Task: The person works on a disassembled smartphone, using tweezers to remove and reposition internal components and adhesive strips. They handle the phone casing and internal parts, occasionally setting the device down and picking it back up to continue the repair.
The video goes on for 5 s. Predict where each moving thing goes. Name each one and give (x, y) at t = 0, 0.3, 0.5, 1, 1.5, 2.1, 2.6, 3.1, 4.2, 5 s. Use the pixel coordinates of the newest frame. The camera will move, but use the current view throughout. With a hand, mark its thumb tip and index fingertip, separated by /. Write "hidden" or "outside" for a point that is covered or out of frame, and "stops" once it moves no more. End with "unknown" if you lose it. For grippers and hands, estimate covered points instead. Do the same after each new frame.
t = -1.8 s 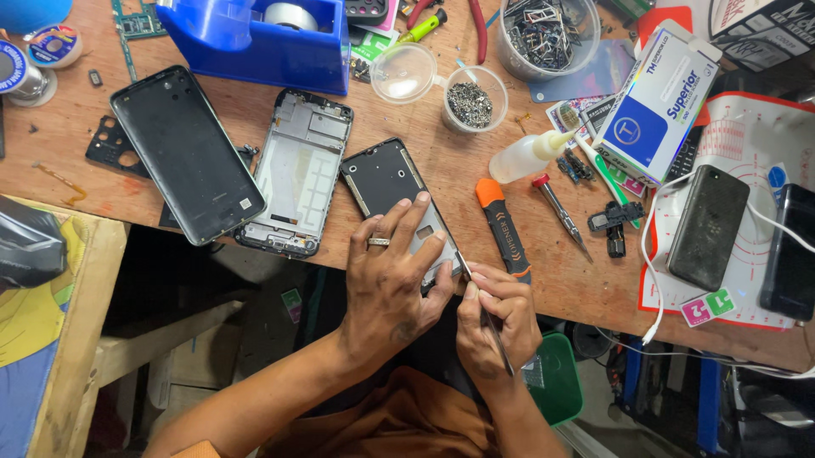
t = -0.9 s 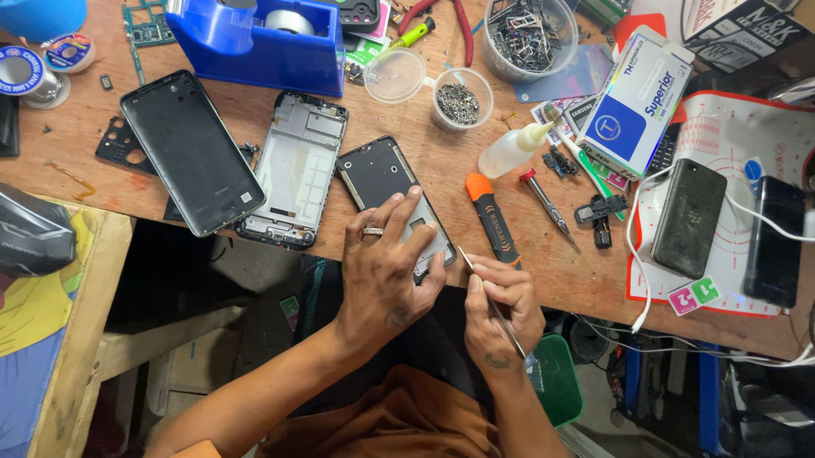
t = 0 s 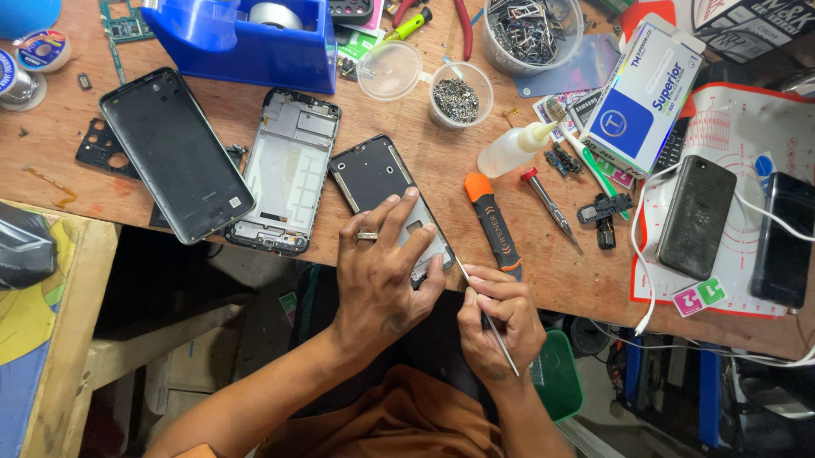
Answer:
metal tweezers: (486, 314) (478, 316) (475, 309) (483, 314) (478, 307) (483, 311) (489, 317) (481, 310) (485, 311) (482, 297)
right hand: (467, 286)/(485, 304) (461, 284)/(475, 303) (458, 278)/(471, 295) (464, 283)/(480, 305) (459, 275)/(476, 292) (465, 279)/(480, 299) (469, 284)/(487, 302) (465, 277)/(479, 294) (464, 282)/(481, 298) (462, 268)/(478, 283)

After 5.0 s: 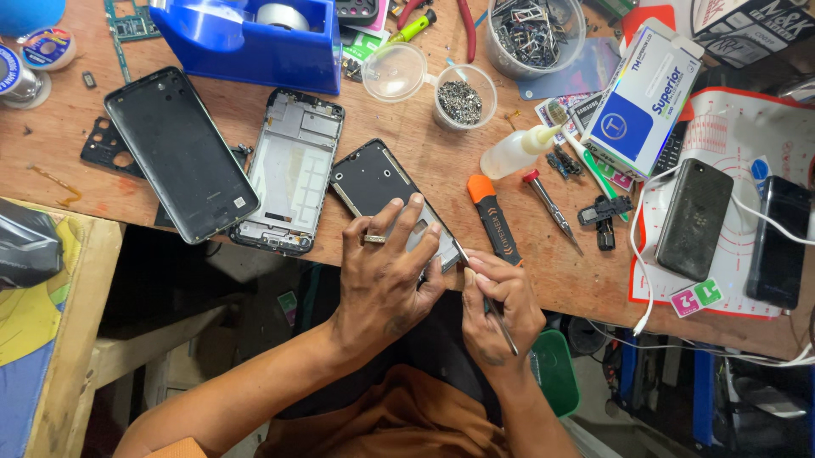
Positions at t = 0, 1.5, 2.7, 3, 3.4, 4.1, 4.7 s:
metal tweezers: (486, 298) (472, 273) (475, 271) (483, 288) (485, 289) (505, 271) (507, 274)
left hand: (434, 256)/(434, 227) (434, 271)/(438, 233) (435, 271)/(439, 234) (435, 271)/(440, 235) (434, 272)/(441, 235) (444, 236)/(447, 214) (444, 216)/(442, 218)
right hand: (466, 269)/(482, 284) (455, 249)/(470, 263) (455, 248)/(472, 261) (463, 259)/(478, 273) (464, 260)/(482, 276) (485, 252)/(501, 260) (487, 256)/(504, 262)

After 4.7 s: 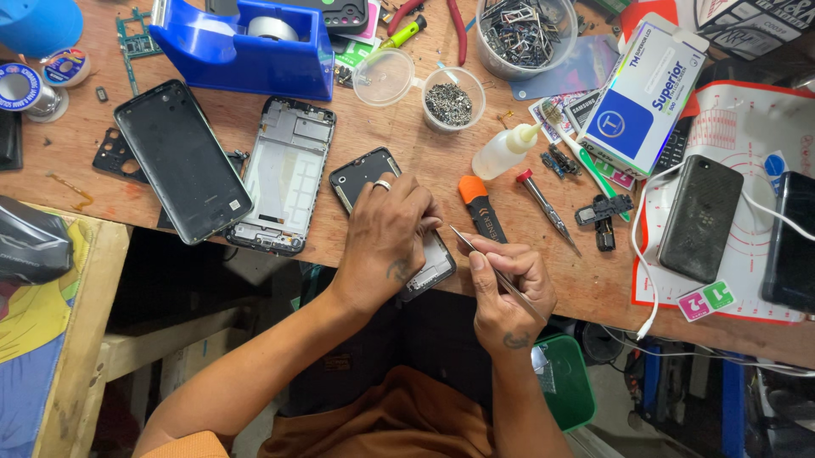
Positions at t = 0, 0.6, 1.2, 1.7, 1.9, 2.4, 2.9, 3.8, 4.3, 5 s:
metal tweezers: (497, 274) (532, 296) (538, 321) (475, 280) (471, 280) (461, 270) (461, 285) (450, 278) (460, 297) (454, 275)
left hand: (431, 217)/(429, 220) (456, 274)/(457, 257) (417, 270)/(403, 275) (427, 252)/(409, 208) (426, 253)/(408, 209) (424, 255)/(409, 209) (423, 260)/(414, 214) (421, 255)/(420, 227) stops
right hand: (476, 256)/(493, 262) (507, 285)/(518, 286) (510, 308)/(525, 309) (453, 259)/(468, 270) (449, 257)/(464, 268) (440, 246)/(454, 260) (441, 264)/(455, 269) (437, 260)/(445, 268) (449, 277)/(458, 289) (441, 260)/(448, 263)

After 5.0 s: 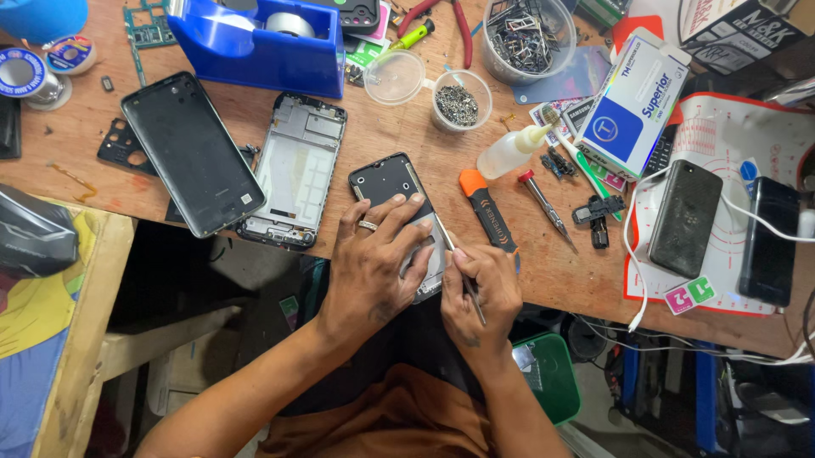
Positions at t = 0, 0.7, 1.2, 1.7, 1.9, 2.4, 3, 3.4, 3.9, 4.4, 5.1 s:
metal tweezers: (462, 271) (457, 258) (477, 288) (473, 286) (470, 280) (481, 297) (471, 289) (465, 278) (464, 279) (459, 272) (492, 272)
left hand: (428, 251)/(427, 225) (427, 252)/(428, 224) (428, 251)/(428, 225) (428, 250)/(428, 224) (428, 250)/(429, 222) (430, 250)/(430, 224) (428, 251)/(428, 225) (427, 249)/(427, 224) (424, 250)/(427, 225) (425, 251)/(426, 225) (441, 232)/(446, 227)
right hand: (449, 256)/(457, 259) (445, 242)/(453, 240) (462, 269)/(475, 276) (459, 264)/(470, 273) (458, 260)/(467, 269) (465, 274)/(478, 283) (457, 267)/(467, 277) (452, 259)/(463, 271) (450, 261)/(459, 266) (446, 257)/(454, 266) (476, 259)/(486, 259)

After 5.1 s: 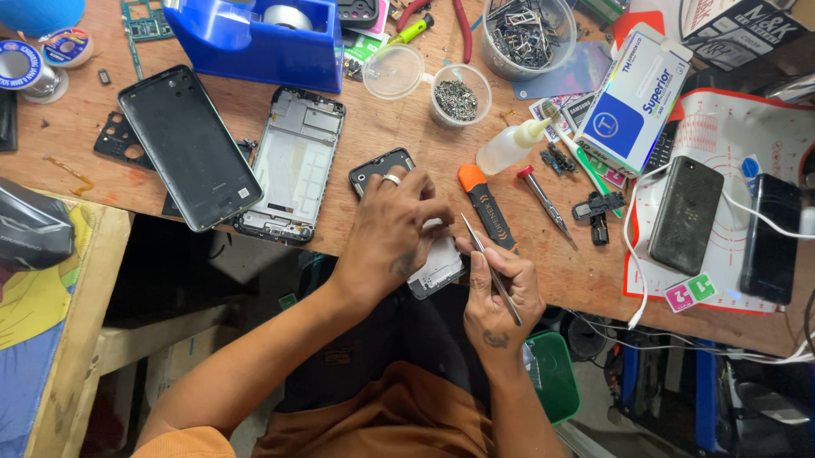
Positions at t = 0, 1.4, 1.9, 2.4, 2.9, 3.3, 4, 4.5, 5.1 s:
black and silver phone midframe: (406, 224) (412, 225) (408, 228) (425, 214) (417, 214) stops
metal tweezers: (492, 270) (527, 299) (477, 295) (481, 296) (463, 291) (455, 289) (450, 273) (454, 285) (457, 287)
left hand: (440, 230)/(445, 225) (419, 265)/(405, 274) (430, 288)/(393, 256) (429, 259)/(409, 270) stops
right hand: (476, 256)/(485, 257) (522, 297)/(522, 285) (447, 287)/(455, 259) (461, 290)/(469, 252) (449, 279)/(460, 276) (446, 277)/(455, 275) (441, 267)/(448, 259) (446, 274)/(455, 273) (450, 271)/(457, 271)

